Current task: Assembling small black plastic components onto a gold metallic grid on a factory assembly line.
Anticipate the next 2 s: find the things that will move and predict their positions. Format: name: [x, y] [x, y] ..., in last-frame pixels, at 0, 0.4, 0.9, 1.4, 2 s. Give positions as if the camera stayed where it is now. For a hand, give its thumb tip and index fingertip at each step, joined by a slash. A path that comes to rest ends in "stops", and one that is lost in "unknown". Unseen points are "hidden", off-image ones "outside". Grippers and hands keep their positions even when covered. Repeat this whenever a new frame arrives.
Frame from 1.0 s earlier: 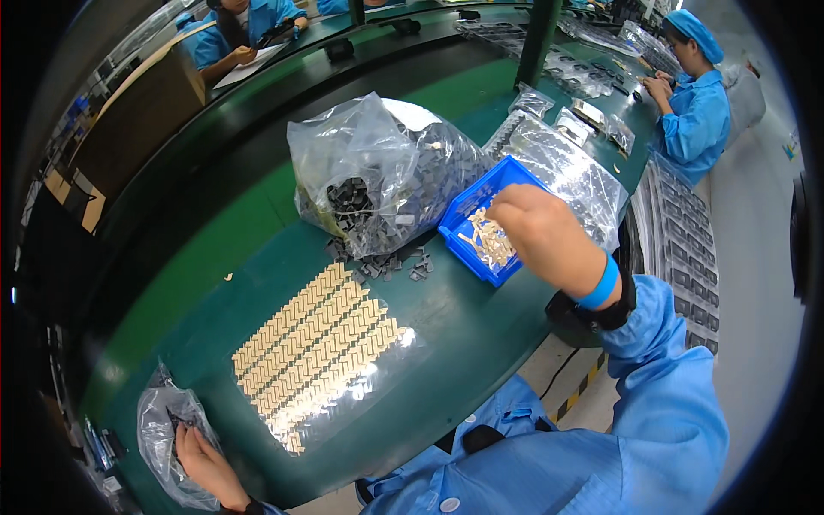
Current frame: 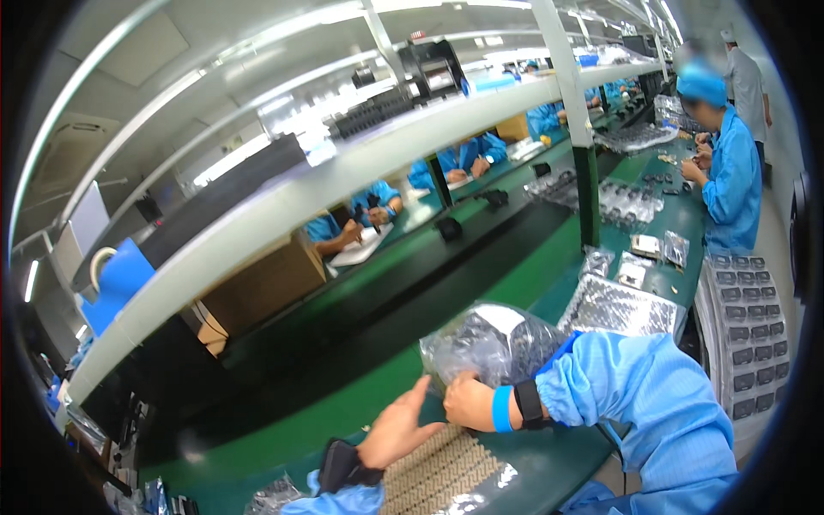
handful of small black plastic parts: hidden [452, 384] [434, 392] [435, 405] [452, 394]
left hand: [442, 426]/[426, 379] [467, 399]/[454, 351] [448, 410]/[443, 382] [467, 423]/[438, 379] [475, 409]/[447, 373]
right hand: [465, 409]/[467, 400] [467, 398]/[460, 385] [444, 402]/[445, 392] [438, 404]/[441, 396] [471, 403]/[465, 398]

